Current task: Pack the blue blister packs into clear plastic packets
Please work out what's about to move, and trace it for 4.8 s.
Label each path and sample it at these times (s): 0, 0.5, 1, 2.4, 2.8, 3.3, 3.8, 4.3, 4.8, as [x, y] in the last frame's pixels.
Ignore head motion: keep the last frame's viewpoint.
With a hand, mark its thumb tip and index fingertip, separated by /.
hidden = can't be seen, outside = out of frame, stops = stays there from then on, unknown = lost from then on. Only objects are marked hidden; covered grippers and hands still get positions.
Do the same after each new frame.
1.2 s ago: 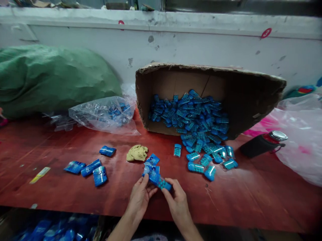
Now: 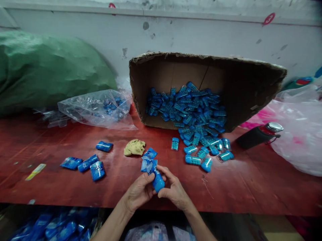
blue blister pack: [157, 180] [156, 179] [155, 178] [100, 153] stops
blue printed plastic packet: [150, 169] [152, 171] [151, 174] [100, 153] stops
blue printed plastic packet: hidden hidden hidden [149, 167] [149, 167] [148, 162] [149, 170] [148, 159] [148, 163]
crumpled yellow cloth: [134, 147] [134, 147] [134, 147] hidden [143, 141] [138, 140] [138, 140] [138, 140] [143, 138]
left hand: [155, 174]/[159, 173] [156, 175]/[161, 175] [157, 175]/[159, 172] [136, 143]/[135, 137] [141, 143]/[140, 137] [145, 165]/[146, 155] [148, 176]/[149, 167] [146, 167]/[149, 159] [144, 142]/[144, 134]
right hand: [155, 196]/[156, 167] [158, 191]/[155, 167] [158, 190]/[156, 166] [135, 150]/[130, 142] [147, 154]/[146, 143] [151, 166]/[147, 155] [152, 173]/[148, 165] [151, 162]/[147, 159] [151, 147]/[148, 141]

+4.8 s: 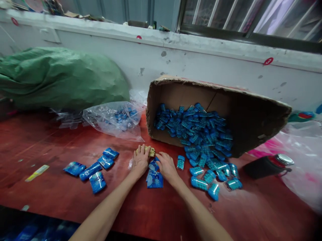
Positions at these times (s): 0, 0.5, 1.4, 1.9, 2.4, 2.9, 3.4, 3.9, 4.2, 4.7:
blue printed plastic packet: [154, 180] [154, 180] [151, 178] [152, 182] [156, 178] [147, 183] [154, 180] [156, 178] [158, 179] [159, 180]
crumpled yellow cloth: [149, 152] [147, 153] [144, 156] stops
left hand: [150, 156]/[150, 147] [147, 156]/[147, 150] [141, 165]/[139, 155] [154, 182]/[155, 182] unknown
right hand: [157, 163]/[154, 155] [152, 165]/[150, 157] [156, 180]/[154, 181] [158, 183]/[157, 176] [163, 176]/[162, 185] [161, 177]/[160, 179] [160, 179]/[159, 183] [164, 178]/[163, 185] [161, 179]/[162, 185] [165, 178]/[165, 188]

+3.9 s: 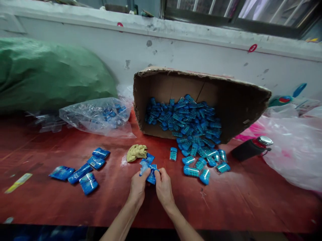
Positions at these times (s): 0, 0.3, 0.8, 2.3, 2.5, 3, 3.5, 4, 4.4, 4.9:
blue blister pack: [173, 154] [173, 154] [173, 154] [164, 174] [162, 175] [155, 181] [151, 178] [154, 181] [156, 181] [153, 183]
blue printed plastic packet: [148, 172] [150, 173] [150, 174] [146, 176] [144, 177] [147, 178] [148, 174] stops
left hand: [151, 169]/[150, 174] [152, 172]/[152, 174] [153, 174]/[153, 177] [144, 176]/[144, 180] [143, 176]/[143, 180] [145, 175]/[146, 179] [147, 175]/[151, 173] [152, 179]/[154, 176] [154, 178]/[157, 179] [154, 180]/[156, 177]
right hand: [156, 171]/[156, 178] [154, 172]/[155, 178] [157, 171]/[158, 180] [168, 173]/[168, 165] [166, 176]/[168, 167] [155, 188]/[159, 178] [156, 186]/[156, 172] [157, 193]/[156, 166] [159, 188]/[156, 168] [157, 191]/[157, 168]

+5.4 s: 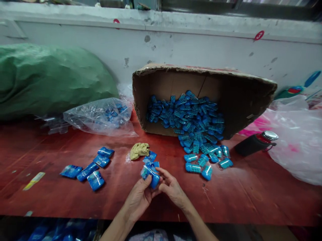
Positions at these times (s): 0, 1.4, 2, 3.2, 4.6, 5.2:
blue blister pack: [152, 177] [98, 164] stops
blue blister pack: [193, 168] [193, 168] [193, 168] [193, 168] [173, 169] [167, 171]
blue printed plastic packet: [149, 175] [98, 164] stops
left hand: [149, 174]/[154, 172] [149, 167]/[146, 162] [152, 170]/[152, 174] [154, 168]/[154, 172] [151, 173]/[152, 178] [150, 172]/[151, 176]
right hand: [158, 186]/[156, 169] [160, 169]/[157, 171] [156, 170]/[156, 176] [157, 168]/[159, 175] [175, 169]/[176, 157] [168, 177]/[173, 164]

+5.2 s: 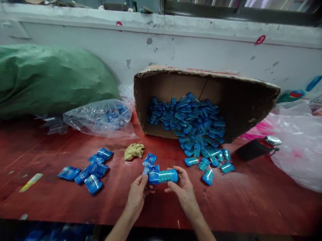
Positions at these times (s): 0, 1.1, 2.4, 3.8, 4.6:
blue blister pack: [168, 176] [157, 182] [95, 171] stops
blue printed plastic packet: [151, 177] [152, 176] [95, 171] stops
left hand: [150, 176]/[150, 180] [154, 178]/[157, 176] unknown
right hand: [168, 182]/[174, 168] [160, 192]/[160, 171] [135, 154]/[133, 147] [155, 176]/[152, 170] [156, 166]/[155, 175]

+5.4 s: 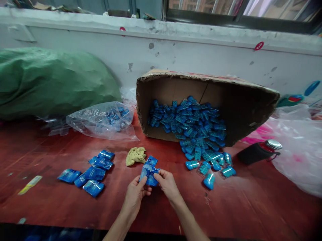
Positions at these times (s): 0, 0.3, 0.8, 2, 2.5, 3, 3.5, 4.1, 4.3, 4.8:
blue blister pack: [192, 165] [192, 165] [196, 163] [168, 179] [166, 178] [161, 183] [157, 184] [159, 186] [159, 185] [150, 184]
left hand: [148, 176]/[148, 178] [152, 176]/[152, 179] [152, 177]/[152, 183] [147, 178]/[149, 183] [146, 176]/[147, 179] [148, 175]/[148, 176] [152, 179]/[155, 178] [155, 180]/[158, 180] [156, 179]/[160, 180] [149, 179]/[152, 181]
right hand: [154, 173]/[153, 179] [158, 174]/[158, 182] [179, 167]/[179, 163] [172, 177]/[171, 168] [169, 183]/[171, 172] [162, 191]/[165, 180] [161, 190]/[160, 175] [160, 196]/[157, 173] [160, 194]/[158, 173] [151, 193]/[150, 178]

